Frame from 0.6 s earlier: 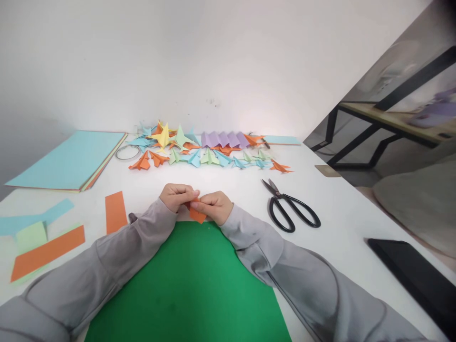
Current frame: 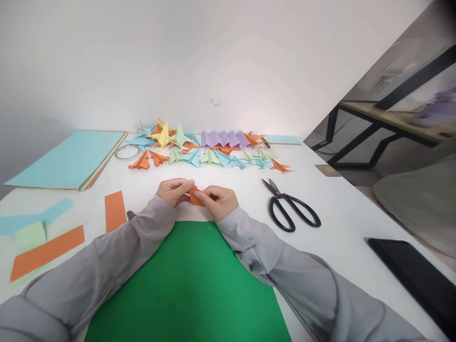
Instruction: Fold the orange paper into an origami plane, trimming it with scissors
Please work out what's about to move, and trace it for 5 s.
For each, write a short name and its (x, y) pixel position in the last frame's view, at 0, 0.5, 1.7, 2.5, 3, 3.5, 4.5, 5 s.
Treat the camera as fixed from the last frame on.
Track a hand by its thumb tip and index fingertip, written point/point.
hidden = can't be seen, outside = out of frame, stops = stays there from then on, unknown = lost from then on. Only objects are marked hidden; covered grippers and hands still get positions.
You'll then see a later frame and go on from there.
left hand: (196, 182)/(195, 188) (202, 192)/(201, 191) (198, 191)/(199, 189) (201, 196)/(201, 195) (203, 193)/(195, 194) (198, 188)/(193, 191) (201, 189)/(197, 190) (201, 188)/(196, 194)
right hand: (194, 192)/(201, 204) (201, 186)/(203, 192) (198, 190)/(200, 190) (197, 193)/(206, 198) (200, 190)/(205, 194) (198, 194)/(205, 193) (189, 199)/(190, 209) (191, 198)/(190, 208)

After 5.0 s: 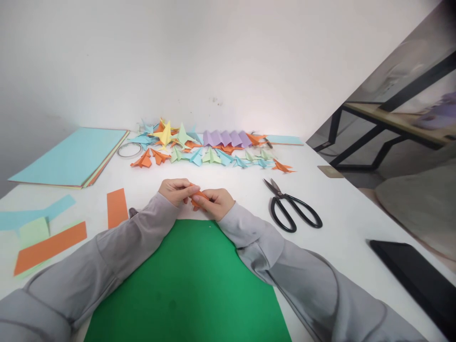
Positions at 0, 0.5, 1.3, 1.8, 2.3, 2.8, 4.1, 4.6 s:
right hand: (192, 196)/(191, 207) (190, 198)/(189, 210) (193, 195)/(194, 208) (189, 201)/(195, 209) (191, 204)/(200, 209) (188, 205)/(198, 208) (192, 195)/(196, 215) (196, 191)/(198, 216)

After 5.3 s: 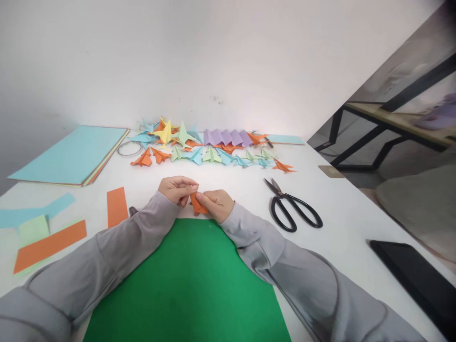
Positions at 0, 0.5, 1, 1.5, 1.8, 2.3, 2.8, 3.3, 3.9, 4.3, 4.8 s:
folded orange origami paper: (197, 203) (197, 189) (204, 187) (202, 189) (200, 189) (201, 191) (201, 193) stops
left hand: (202, 187)/(197, 186) (196, 177)/(189, 177) (204, 187)/(198, 184) (203, 188)/(198, 183) (203, 186)/(196, 182) (201, 187)/(199, 181) (200, 187)/(199, 182) (201, 185)/(201, 180) (206, 191)/(199, 186) (205, 192)/(198, 187) (203, 186)/(199, 187)
right hand: (194, 193)/(193, 212) (200, 185)/(200, 198) (206, 178)/(205, 178) (201, 189)/(198, 176) (201, 186)/(200, 182) (205, 186)/(203, 182) (201, 188)/(200, 181) (203, 188)/(202, 183) (204, 188)/(203, 186) (201, 185)/(202, 186) (200, 186)/(202, 187)

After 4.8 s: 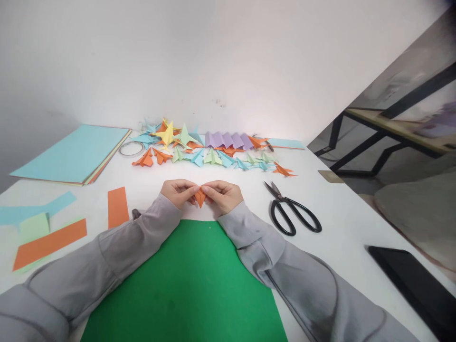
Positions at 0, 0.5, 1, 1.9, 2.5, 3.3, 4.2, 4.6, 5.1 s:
folded orange origami paper: (199, 197) (200, 199) (201, 197) (201, 205) (197, 205) (196, 199) (200, 198) (197, 206) (201, 211)
left hand: (204, 188)/(200, 189) (204, 192)/(200, 192) (203, 188)/(200, 191) (211, 194)/(199, 200) (203, 190)/(193, 195) (200, 182)/(193, 192) (208, 197)/(200, 202) (211, 207)/(201, 210) (212, 209)/(202, 213)
right hand: (201, 188)/(202, 188) (199, 192)/(203, 193) (205, 184)/(208, 193) (199, 190)/(213, 205) (194, 194)/(204, 208) (201, 185)/(207, 208) (204, 182)/(208, 207) (197, 191)/(200, 210) (197, 192)/(201, 210)

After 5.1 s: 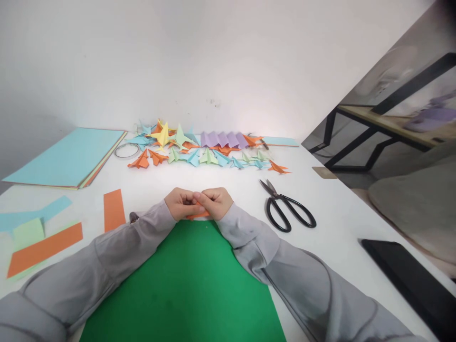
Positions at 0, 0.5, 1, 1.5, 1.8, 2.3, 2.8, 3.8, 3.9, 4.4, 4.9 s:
folded orange origami paper: (198, 211) (202, 207) (196, 200) (194, 190) (197, 191) (199, 191) (200, 199) stops
left hand: (208, 209)/(199, 213) (209, 206)/(199, 211) (202, 196)/(194, 202) (197, 183)/(195, 194) (199, 187)/(198, 194) (199, 194)/(199, 178) (201, 190)/(196, 188) (199, 191)/(197, 187) stops
right hand: (193, 192)/(198, 210) (195, 190)/(197, 208) (196, 186)/(207, 207) (198, 187)/(199, 180) (199, 185)/(198, 183) (205, 178)/(201, 184) (200, 184)/(200, 189) (205, 188)/(201, 186) stops

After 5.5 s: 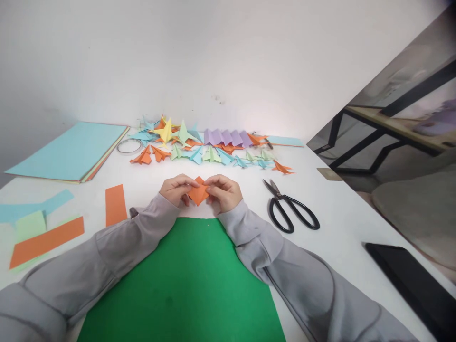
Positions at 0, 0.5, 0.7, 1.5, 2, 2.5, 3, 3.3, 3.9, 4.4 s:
left hand: (193, 187)/(198, 186) (200, 193)/(202, 186) (199, 192)/(202, 184) (199, 179)/(195, 183) (203, 187)/(200, 182) (201, 194)/(200, 173) (196, 192)/(202, 185) (192, 191)/(200, 185) (196, 189)/(201, 188) (196, 189)/(203, 188)

